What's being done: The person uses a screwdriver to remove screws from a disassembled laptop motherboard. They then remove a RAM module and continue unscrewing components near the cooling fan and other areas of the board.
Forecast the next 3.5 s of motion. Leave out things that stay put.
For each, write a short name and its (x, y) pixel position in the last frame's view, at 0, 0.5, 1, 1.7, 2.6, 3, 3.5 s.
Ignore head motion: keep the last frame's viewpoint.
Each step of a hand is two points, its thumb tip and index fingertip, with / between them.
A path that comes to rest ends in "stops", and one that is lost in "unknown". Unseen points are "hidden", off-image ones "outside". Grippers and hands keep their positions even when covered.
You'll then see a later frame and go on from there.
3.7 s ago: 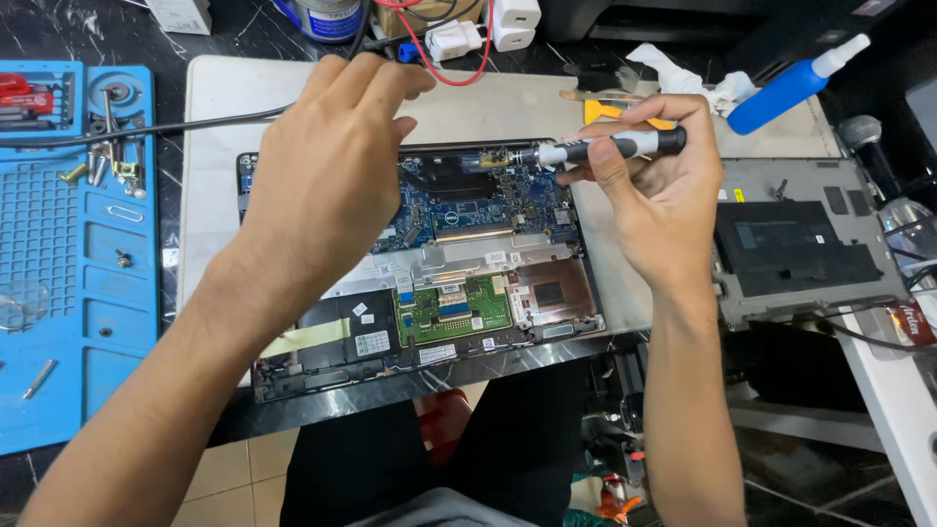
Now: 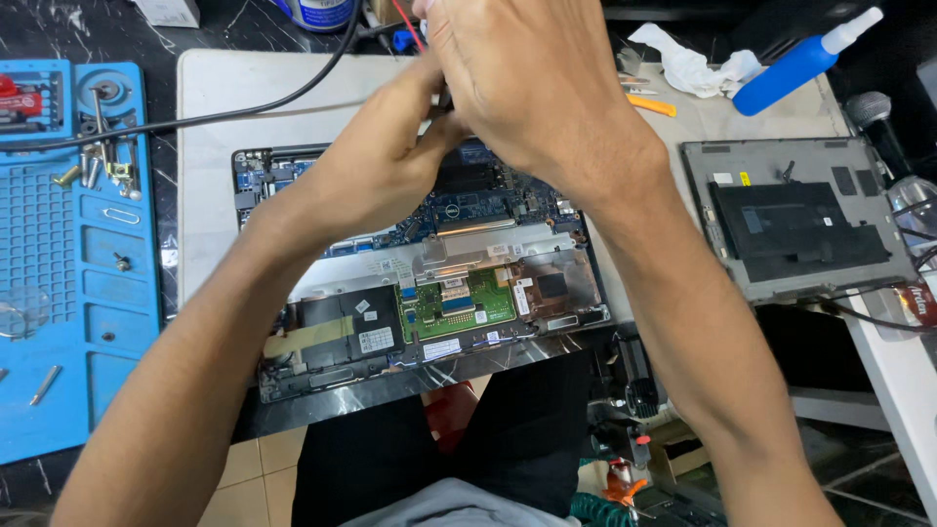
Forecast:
black and white precision screwdriver: (442, 94) hidden hidden hidden hidden (479, 104) (601, 126)
left hand: (458, 103)/(479, 69) (473, 101)/(489, 99) (468, 107)/(460, 100) (464, 113)/(482, 89) (460, 113)/(447, 101) (405, 125)/(414, 93) (449, 151)/(452, 123)

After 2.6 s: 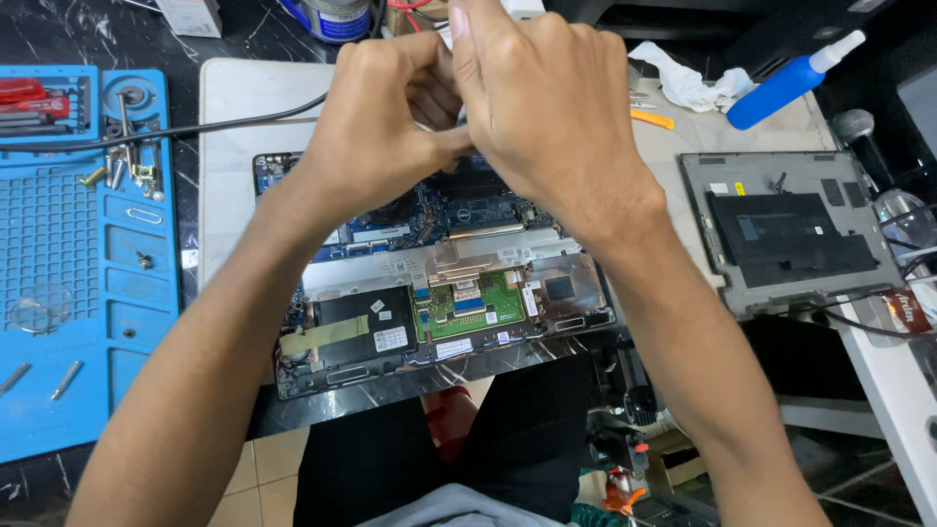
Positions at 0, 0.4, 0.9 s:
black and white precision screwdriver: hidden (495, 112) (607, 134)
left hand: (475, 121)/(464, 109) (424, 131)/(433, 101) (463, 157)/(467, 131)
right hand: (455, 24)/(475, 25) (475, 117)/(478, 43) (624, 120)/(643, 119)

